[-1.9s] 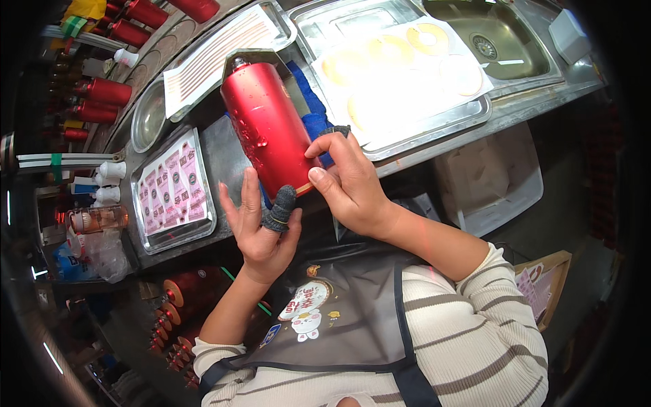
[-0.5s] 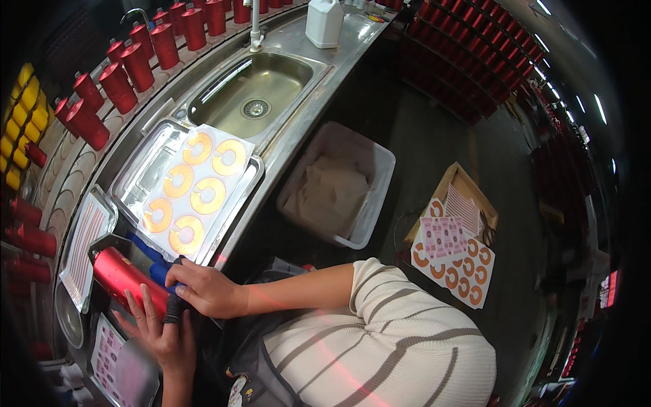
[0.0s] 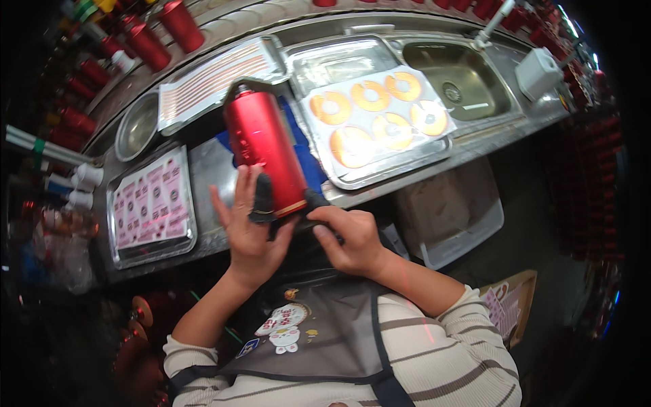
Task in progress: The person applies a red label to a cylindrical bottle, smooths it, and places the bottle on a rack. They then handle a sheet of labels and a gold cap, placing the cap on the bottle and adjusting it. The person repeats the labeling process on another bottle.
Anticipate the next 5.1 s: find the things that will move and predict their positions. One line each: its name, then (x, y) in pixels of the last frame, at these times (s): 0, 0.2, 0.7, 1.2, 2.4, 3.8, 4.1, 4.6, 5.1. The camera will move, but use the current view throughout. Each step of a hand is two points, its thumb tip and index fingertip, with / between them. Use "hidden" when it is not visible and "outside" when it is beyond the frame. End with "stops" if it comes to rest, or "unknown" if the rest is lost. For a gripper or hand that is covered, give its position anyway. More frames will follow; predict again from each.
red cylindrical bottle: (264, 151) (262, 147) (268, 152) (260, 155) (170, 357) hidden hidden hidden hidden
red cylindrical bottle: hidden hidden hidden hidden hidden (108, 73) (118, 71) (164, 176) (207, 178)
dark flat scraper: hidden hidden hidden hidden hidden (377, 149) (366, 140) (373, 153) (399, 98)
left hand: (288, 219)/(268, 174) (301, 204)/(287, 158) (275, 212)/(250, 187) (244, 213)/(238, 186) (155, 359)/(157, 368) (98, 43)/(82, 66) (89, 62)/(88, 68) (113, 166)/(112, 158) (212, 195)/(161, 162)
right hand: (317, 227)/(313, 215) (324, 226)/(319, 214) (321, 226)/(318, 215) (293, 249)/(280, 244) (255, 277)/(202, 264) (355, 120)/(347, 113) (338, 111)/(331, 106) (335, 124)/(324, 115) (376, 80)/(372, 66)

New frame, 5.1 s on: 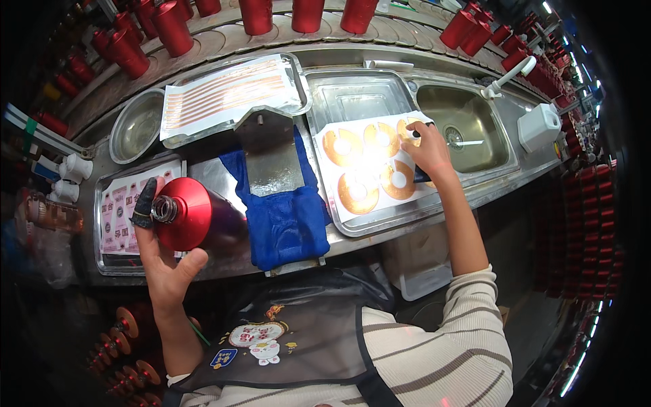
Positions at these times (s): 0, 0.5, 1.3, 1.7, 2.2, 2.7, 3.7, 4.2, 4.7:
red cylindrical bottle: (199, 217) (198, 218) (192, 212) (189, 211) stops
gold ring-shaped label: (380, 140) (378, 133) (344, 141) (225, 237) (183, 285) (168, 213) (165, 207) stops
dark flat scraper: (422, 173) (421, 143) (405, 168) (335, 267) (279, 321) (264, 216) (246, 245) (247, 245) (242, 250)
left hand: (198, 246)/(159, 186) (206, 260)/(157, 196) (228, 238)/(170, 190) (201, 241)/(153, 200) (183, 279)/(163, 253) (180, 229)/(150, 215) (179, 217)/(169, 179) (170, 212)/(168, 183) (179, 217)/(165, 181)
right hand: (406, 146)/(408, 130) (394, 131)/(396, 115) (367, 127)/(365, 123) (277, 208)/(275, 176) (248, 285)/(232, 238) (208, 166)/(207, 122) (206, 196)/(208, 127) (211, 195)/(207, 133) (205, 200)/(202, 135)

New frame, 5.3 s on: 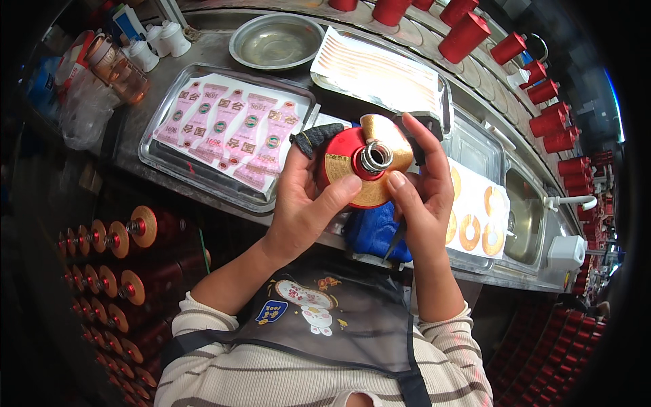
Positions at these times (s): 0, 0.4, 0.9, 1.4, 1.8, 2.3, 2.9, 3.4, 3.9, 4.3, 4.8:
red cylindrical bottle: (358, 170) (359, 170) (359, 171) (354, 172) (355, 171) (357, 162) (356, 178) (345, 176) stops
gold ring-shaped label: (369, 164) (371, 165) (371, 164) (371, 164) (372, 161) (365, 152) (357, 171) (349, 171) stops
dark flat scraper: (395, 240) (393, 240) (392, 240) (390, 240) (388, 237) (390, 232) (397, 224) (396, 227) (393, 233) (381, 241) (386, 248)
left hand: (356, 180)/(343, 129) (359, 184)/(344, 130) (362, 184)/(346, 130) (368, 247)/(352, 181) (341, 194)/(337, 150) (376, 208)/(363, 182) (358, 227)/(350, 122) (349, 217)/(341, 129) (330, 193)/(343, 124) (340, 184)/(346, 127) (338, 190)/(344, 133)
right hand: (388, 177)/(406, 120) (380, 184)/(406, 123) (380, 180)/(404, 122) (379, 180)/(405, 123) (380, 175)/(405, 122) (387, 156)/(395, 113) (384, 157)/(397, 107) (381, 165)/(397, 115) (393, 170)/(406, 131) (364, 176)/(372, 141) (357, 192)/(372, 147)

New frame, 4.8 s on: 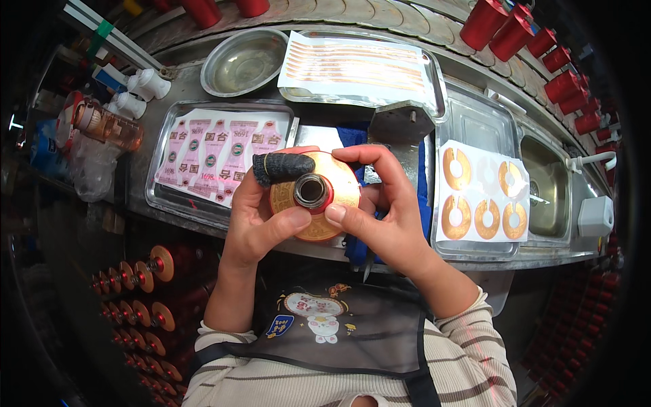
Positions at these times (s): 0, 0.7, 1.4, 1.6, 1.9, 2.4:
dark flat scraper: (368, 265) (376, 252) (376, 261) (377, 259) (374, 254) (371, 239)
left hand: (302, 217)/(303, 155) (302, 214)/(303, 151) (311, 216)/(305, 151) (309, 216)/(305, 152) (313, 214)/(308, 151) (318, 223)/(308, 148)
right hand: (329, 213)/(340, 160) (340, 188)/(338, 156) (339, 210)/(339, 158) (340, 205)/(343, 158) (340, 190)/(339, 159) (368, 231)/(380, 190)

